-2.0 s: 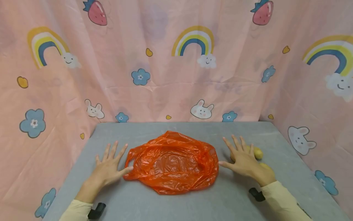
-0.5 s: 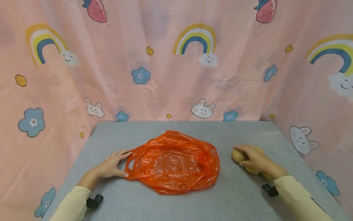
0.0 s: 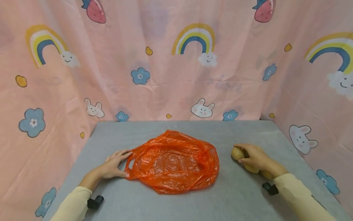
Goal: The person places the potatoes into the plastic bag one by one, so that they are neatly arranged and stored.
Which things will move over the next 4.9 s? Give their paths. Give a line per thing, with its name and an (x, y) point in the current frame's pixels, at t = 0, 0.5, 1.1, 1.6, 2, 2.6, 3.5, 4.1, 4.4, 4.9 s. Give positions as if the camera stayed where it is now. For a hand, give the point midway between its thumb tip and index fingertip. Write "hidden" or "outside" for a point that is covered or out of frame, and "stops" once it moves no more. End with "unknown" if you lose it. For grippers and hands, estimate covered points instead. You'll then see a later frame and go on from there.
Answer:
round brownish potato: (238, 153) (225, 144) (200, 141) (177, 145) (167, 148) (158, 152) (149, 157) (146, 160) stops
right hand: (239, 153) (228, 143) (202, 140) (180, 144) (170, 147) (161, 152) (152, 157) (149, 160) stops

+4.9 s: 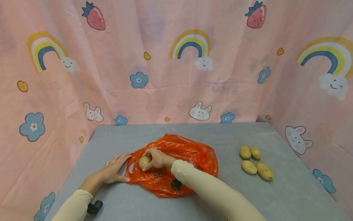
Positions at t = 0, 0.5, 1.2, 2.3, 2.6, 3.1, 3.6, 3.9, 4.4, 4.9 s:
right hand: (148, 163) (148, 161) (158, 155) (181, 146) (189, 142) (203, 138) (220, 138) (230, 138) (244, 146) (247, 150)

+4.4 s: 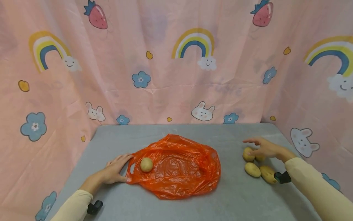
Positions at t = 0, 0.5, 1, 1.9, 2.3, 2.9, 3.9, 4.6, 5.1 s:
pear-shaped yellow potato: (249, 155) (249, 155) (249, 154) (249, 150) (248, 144) (242, 140) (219, 145) (198, 146) (186, 148)
right hand: (248, 148) (252, 152) (251, 153) (250, 149) (249, 142) (243, 139) (221, 144) (199, 146) (188, 147)

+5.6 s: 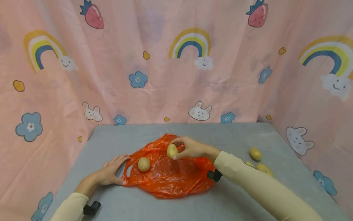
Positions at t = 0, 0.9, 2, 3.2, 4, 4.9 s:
pear-shaped yellow potato: (172, 151) (158, 162) (155, 165) stops
right hand: (176, 151) (162, 162) (159, 164) (159, 165) (159, 165) (160, 162)

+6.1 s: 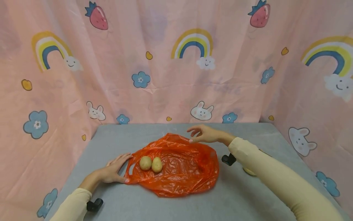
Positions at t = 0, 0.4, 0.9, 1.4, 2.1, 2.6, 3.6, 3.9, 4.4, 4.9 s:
small oval yellow potato: (257, 154) (257, 154) (257, 154) (257, 154) (257, 154) (257, 154) (256, 153) (255, 150) (251, 145) (245, 145)
right hand: (193, 136) (211, 135) (238, 140) (255, 143) (260, 151) (259, 152) (259, 151) (258, 149) (252, 145) (246, 144)

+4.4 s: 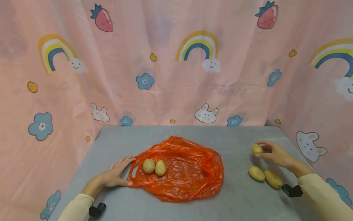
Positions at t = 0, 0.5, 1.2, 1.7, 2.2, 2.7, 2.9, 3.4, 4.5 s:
small oval yellow potato: (257, 150) (251, 150) (241, 149) (235, 149) (228, 149) (220, 152) (218, 152) (210, 156) (196, 159)
right hand: (259, 149) (252, 149) (243, 148) (237, 147) (230, 148) (223, 151) (221, 152) (213, 156) (198, 159)

